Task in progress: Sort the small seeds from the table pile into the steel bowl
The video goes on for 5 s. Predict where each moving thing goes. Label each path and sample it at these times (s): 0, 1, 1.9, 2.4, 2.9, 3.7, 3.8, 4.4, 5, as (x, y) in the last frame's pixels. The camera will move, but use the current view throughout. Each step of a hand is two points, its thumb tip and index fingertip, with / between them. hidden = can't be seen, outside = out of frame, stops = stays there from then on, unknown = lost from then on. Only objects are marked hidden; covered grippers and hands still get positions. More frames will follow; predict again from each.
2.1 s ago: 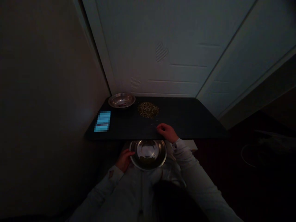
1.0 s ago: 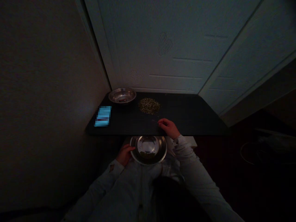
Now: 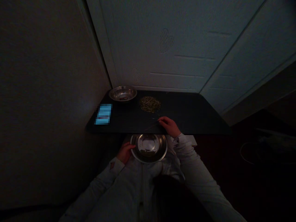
clear plastic scraper: (154, 123) (155, 123) (153, 125) (152, 126) (151, 126) (163, 113) (163, 113) (164, 115) (160, 118)
right hand: (159, 122)/(158, 121) (160, 121)/(159, 121) (157, 125)/(155, 122) (157, 126)/(154, 124) (157, 127)/(154, 125) (169, 111)/(168, 110) (169, 111)/(168, 111) (171, 114)/(168, 113) (167, 117)/(165, 116)

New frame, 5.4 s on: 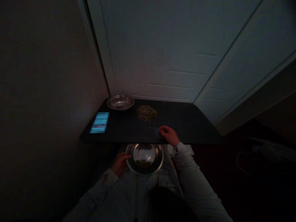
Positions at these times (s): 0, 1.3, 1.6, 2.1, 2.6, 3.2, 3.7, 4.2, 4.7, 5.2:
clear plastic scraper: (154, 132) (157, 137) (157, 133) (162, 122) (160, 121) (159, 121) stops
right hand: (160, 132)/(159, 131) (162, 139)/(162, 137) (163, 134)/(162, 133) (168, 122)/(167, 122) (167, 121)/(165, 119) (165, 121)/(163, 120) stops

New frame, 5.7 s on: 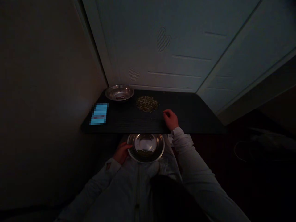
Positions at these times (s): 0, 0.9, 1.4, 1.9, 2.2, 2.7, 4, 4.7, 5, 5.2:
clear plastic scraper: (157, 114) (158, 113) (158, 113) (157, 112) (152, 114) (149, 116) (156, 123) (152, 128) (152, 126) (155, 122)
right hand: (164, 114)/(163, 113) (165, 113)/(163, 112) (164, 114)/(162, 113) (164, 113)/(163, 112) (158, 112)/(156, 112) (155, 115)/(153, 115) (162, 122)/(161, 121) (157, 126)/(156, 125) (158, 127)/(157, 125) (161, 121)/(161, 119)

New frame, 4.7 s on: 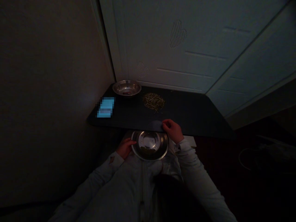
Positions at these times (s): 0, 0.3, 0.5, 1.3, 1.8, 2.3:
clear plastic scraper: (157, 126) (157, 124) (161, 120) (166, 108) (163, 109) (167, 109)
right hand: (163, 124)/(161, 124) (164, 126)/(163, 123) (168, 120)/(167, 118) (173, 107)/(172, 106) (169, 110)/(168, 110) (174, 107)/(175, 107)

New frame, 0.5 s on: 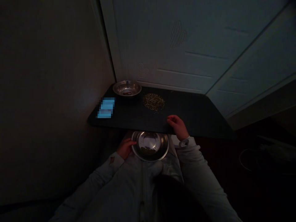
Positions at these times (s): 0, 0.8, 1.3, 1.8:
clear plastic scraper: (161, 120) (166, 108) (163, 110) (168, 109)
right hand: (168, 120)/(168, 118) (173, 108)/(172, 107) (169, 111)/(169, 110) (174, 108)/(175, 107)

